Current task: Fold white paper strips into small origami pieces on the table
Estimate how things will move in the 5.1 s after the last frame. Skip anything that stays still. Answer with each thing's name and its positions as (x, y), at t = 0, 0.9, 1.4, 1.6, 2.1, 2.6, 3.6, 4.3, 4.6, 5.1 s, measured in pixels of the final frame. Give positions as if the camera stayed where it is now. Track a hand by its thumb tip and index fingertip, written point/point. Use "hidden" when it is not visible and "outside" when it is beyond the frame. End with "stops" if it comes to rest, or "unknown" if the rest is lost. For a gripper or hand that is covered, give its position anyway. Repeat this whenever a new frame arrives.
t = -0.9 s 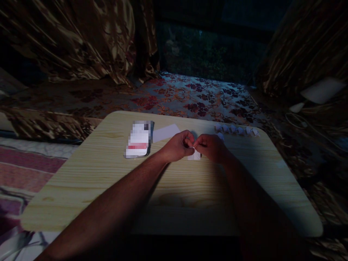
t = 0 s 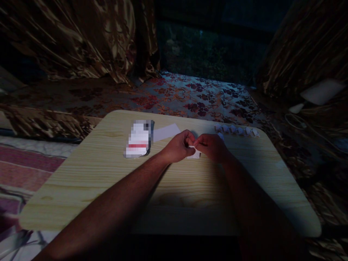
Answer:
right hand: (196, 146)/(195, 147) (197, 145)/(196, 142) (197, 144)/(196, 142) (197, 144)/(197, 143) (197, 144)/(197, 145) (197, 144)/(197, 145) (198, 144)/(198, 141) stops

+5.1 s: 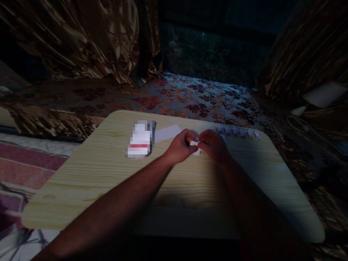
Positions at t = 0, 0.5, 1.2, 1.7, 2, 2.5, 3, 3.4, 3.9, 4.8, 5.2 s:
partly folded white origami paper: (196, 147) (196, 147) (197, 140) (198, 140) (198, 140) (198, 140) (197, 139) (196, 139) (197, 138) (195, 144) (194, 138)
left hand: (199, 149)/(194, 139) (199, 149)/(194, 139) (199, 144)/(194, 137) (200, 145)/(196, 138) (200, 145)/(196, 139) (200, 145)/(196, 140) (198, 142)/(194, 136) (194, 138)/(189, 133) (195, 139)/(191, 135) (196, 139)/(194, 134) (198, 143)/(196, 141)

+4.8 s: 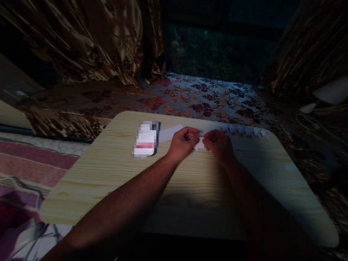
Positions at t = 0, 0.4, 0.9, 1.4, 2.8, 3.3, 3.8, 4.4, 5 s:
partly folded white origami paper: (200, 143) (199, 138) stops
left hand: (201, 139)/(199, 133) (203, 142)/(201, 140) stops
right hand: (203, 140)/(205, 138) (205, 138)/(208, 136) (205, 138)/(208, 134) (203, 139)/(204, 140) (203, 142)/(199, 144) (203, 142)/(199, 145) (202, 142)/(200, 144) (202, 140)/(202, 142) (202, 140)/(202, 141)

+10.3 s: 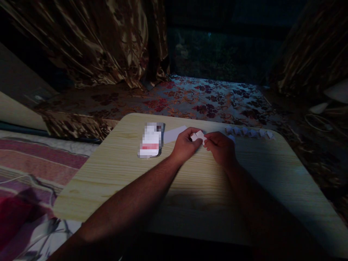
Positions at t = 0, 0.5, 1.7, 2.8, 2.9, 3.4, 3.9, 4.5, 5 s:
partly folded white origami paper: (199, 137) (198, 137) (199, 138) (199, 139) (199, 139) (201, 150) (201, 156) (202, 157) (202, 159)
left hand: (202, 141)/(202, 133) (201, 141)/(201, 132) (202, 143)/(203, 133) (203, 144)/(202, 137) (204, 142)/(203, 137) (204, 148)/(204, 139) (204, 153)/(207, 141) (203, 156)/(209, 143) (203, 157)/(207, 143)
right hand: (205, 142)/(205, 137) (204, 142)/(205, 137) (205, 143)/(202, 138) (207, 142)/(205, 141) (207, 142)/(205, 142) (207, 147)/(205, 147) (207, 151)/(205, 151) stops

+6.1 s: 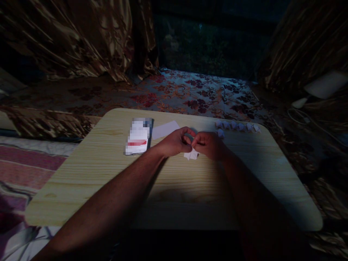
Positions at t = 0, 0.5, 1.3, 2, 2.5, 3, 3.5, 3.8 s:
partly folded white origami paper: (192, 153) (192, 153) (192, 154) (192, 153) (192, 136) (191, 132) stops
left hand: (193, 151)/(196, 139) (194, 151)/(196, 139) (196, 151)/(197, 139) (195, 150)/(196, 138) (196, 141)/(191, 134) (197, 137)/(194, 133) stops
right hand: (193, 148)/(193, 147) (194, 148)/(194, 147) (195, 148)/(195, 144) (194, 146)/(195, 143) (197, 135)/(200, 131) (197, 136)/(203, 127) stops

